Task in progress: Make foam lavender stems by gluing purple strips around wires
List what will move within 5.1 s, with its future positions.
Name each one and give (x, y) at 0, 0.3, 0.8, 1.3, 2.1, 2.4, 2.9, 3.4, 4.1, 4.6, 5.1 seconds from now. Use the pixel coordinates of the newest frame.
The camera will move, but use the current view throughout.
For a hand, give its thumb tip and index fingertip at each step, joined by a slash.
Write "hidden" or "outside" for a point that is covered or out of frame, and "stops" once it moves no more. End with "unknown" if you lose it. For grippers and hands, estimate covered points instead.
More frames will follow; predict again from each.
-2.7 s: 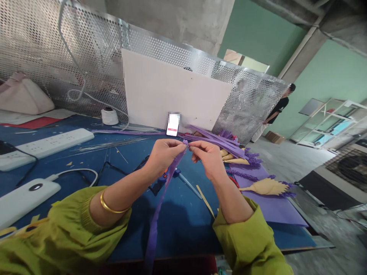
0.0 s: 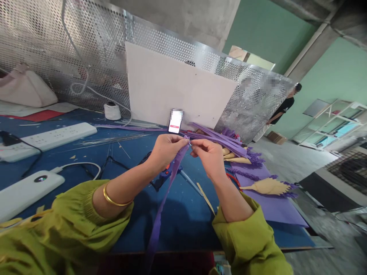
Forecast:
purple foam strip: (163, 200) (161, 199) (161, 198) (162, 199) (161, 200) (164, 201) (142, 209) (138, 207) stops
blue hot glue gun: (168, 170) (168, 170) (168, 170) (168, 170) (168, 170) (168, 170) (168, 170) (168, 170) (178, 167) (176, 169) (195, 158)
left hand: (190, 139)/(188, 147) (189, 141)/(186, 149) (189, 140)/(188, 147) (193, 143)/(191, 148) (194, 143)/(191, 149) (191, 146)/(188, 150) (159, 147)/(160, 148) (142, 139)/(145, 139) (147, 142)/(151, 142) (144, 140)/(148, 140) (141, 139)/(144, 139)
right hand: (192, 146)/(190, 143) (193, 147)/(190, 145) (192, 146)/(191, 144) (192, 145)/(192, 147) (191, 146)/(190, 148) (188, 147)/(186, 150) (214, 148)/(212, 149) (208, 151)/(204, 157) (178, 174)/(186, 174) (181, 172)/(182, 174) (192, 162)/(193, 161)

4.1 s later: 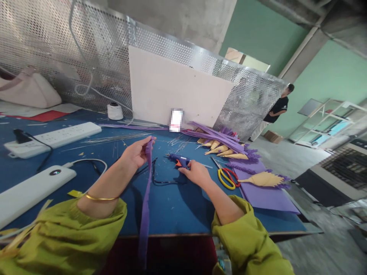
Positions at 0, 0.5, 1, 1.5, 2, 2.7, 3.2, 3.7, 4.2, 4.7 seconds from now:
blue hot glue gun: (181, 160) (179, 162) (196, 152) (190, 160) (186, 161) stops
left hand: (151, 138)/(155, 138) (148, 137)/(152, 137) (146, 136)/(149, 136) (160, 139)/(160, 139) (171, 143)/(171, 144) stops
right hand: (180, 168)/(187, 169) (182, 167)/(184, 168) (193, 156)/(194, 156) (188, 164)/(182, 166) (184, 170)/(183, 169) (184, 171)/(183, 170) stops

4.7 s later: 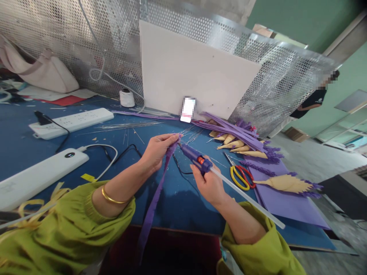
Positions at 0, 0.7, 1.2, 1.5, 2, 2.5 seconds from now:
purple foam strip: (157, 196) (156, 196) (156, 196) (156, 196) (153, 192) (150, 188)
blue hot glue gun: (196, 158) (194, 161) (192, 162) (191, 162) (201, 155) (212, 149)
left hand: (181, 135)/(182, 135) (181, 134)/(180, 134) (180, 134)/(179, 134) (180, 133)/(179, 134) (165, 126)/(164, 127) (160, 123)/(160, 126)
right hand: (192, 167)/(193, 167) (190, 169)/(193, 171) (189, 170)/(192, 172) (189, 170)/(191, 172) (200, 162)/(193, 163) (206, 152)/(206, 151)

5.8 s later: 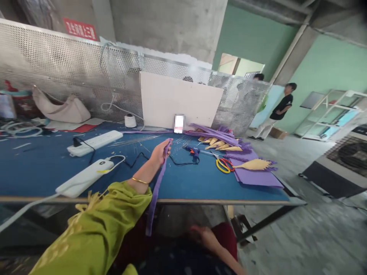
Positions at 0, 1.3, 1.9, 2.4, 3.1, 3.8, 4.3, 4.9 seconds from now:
purple foam strip: (157, 186) (168, 196) (168, 196) (166, 184) (168, 179) (166, 181) stops
thin metal wire: hidden (205, 181) (192, 154) hidden hidden hidden hidden hidden
left hand: (170, 141)/(172, 141) (177, 174)/(179, 173) (187, 154)/(187, 153) (183, 143)/(183, 144) (182, 145)/(183, 146) (183, 146)/(184, 147) stops

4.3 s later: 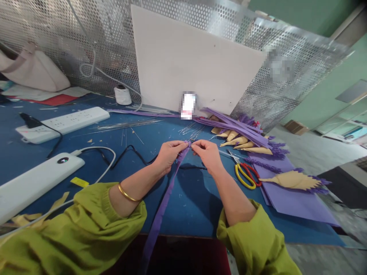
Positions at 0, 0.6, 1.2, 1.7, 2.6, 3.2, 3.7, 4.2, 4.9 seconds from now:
purple foam strip: (165, 199) (165, 200) (165, 203) (162, 203) (159, 202) (159, 202) (161, 201) (153, 204) (153, 207)
thin metal wire: hidden hidden hidden hidden hidden hidden (207, 175) (206, 194) (188, 201)
left hand: (192, 143)/(190, 147) (191, 142)/(191, 147) (190, 146)/(190, 150) (186, 143)/(184, 147) (187, 142)/(183, 147) (189, 143)/(185, 147) (189, 140)/(188, 143) (192, 147)/(192, 150) (196, 151)/(193, 154)
right hand: (192, 145)/(191, 148) (193, 145)/(193, 147) (194, 145)/(191, 148) (192, 149)/(184, 146) (191, 154)/(184, 145) (191, 149)/(186, 144) (196, 144)/(189, 141) (192, 144)/(187, 142) (193, 148)/(193, 149)

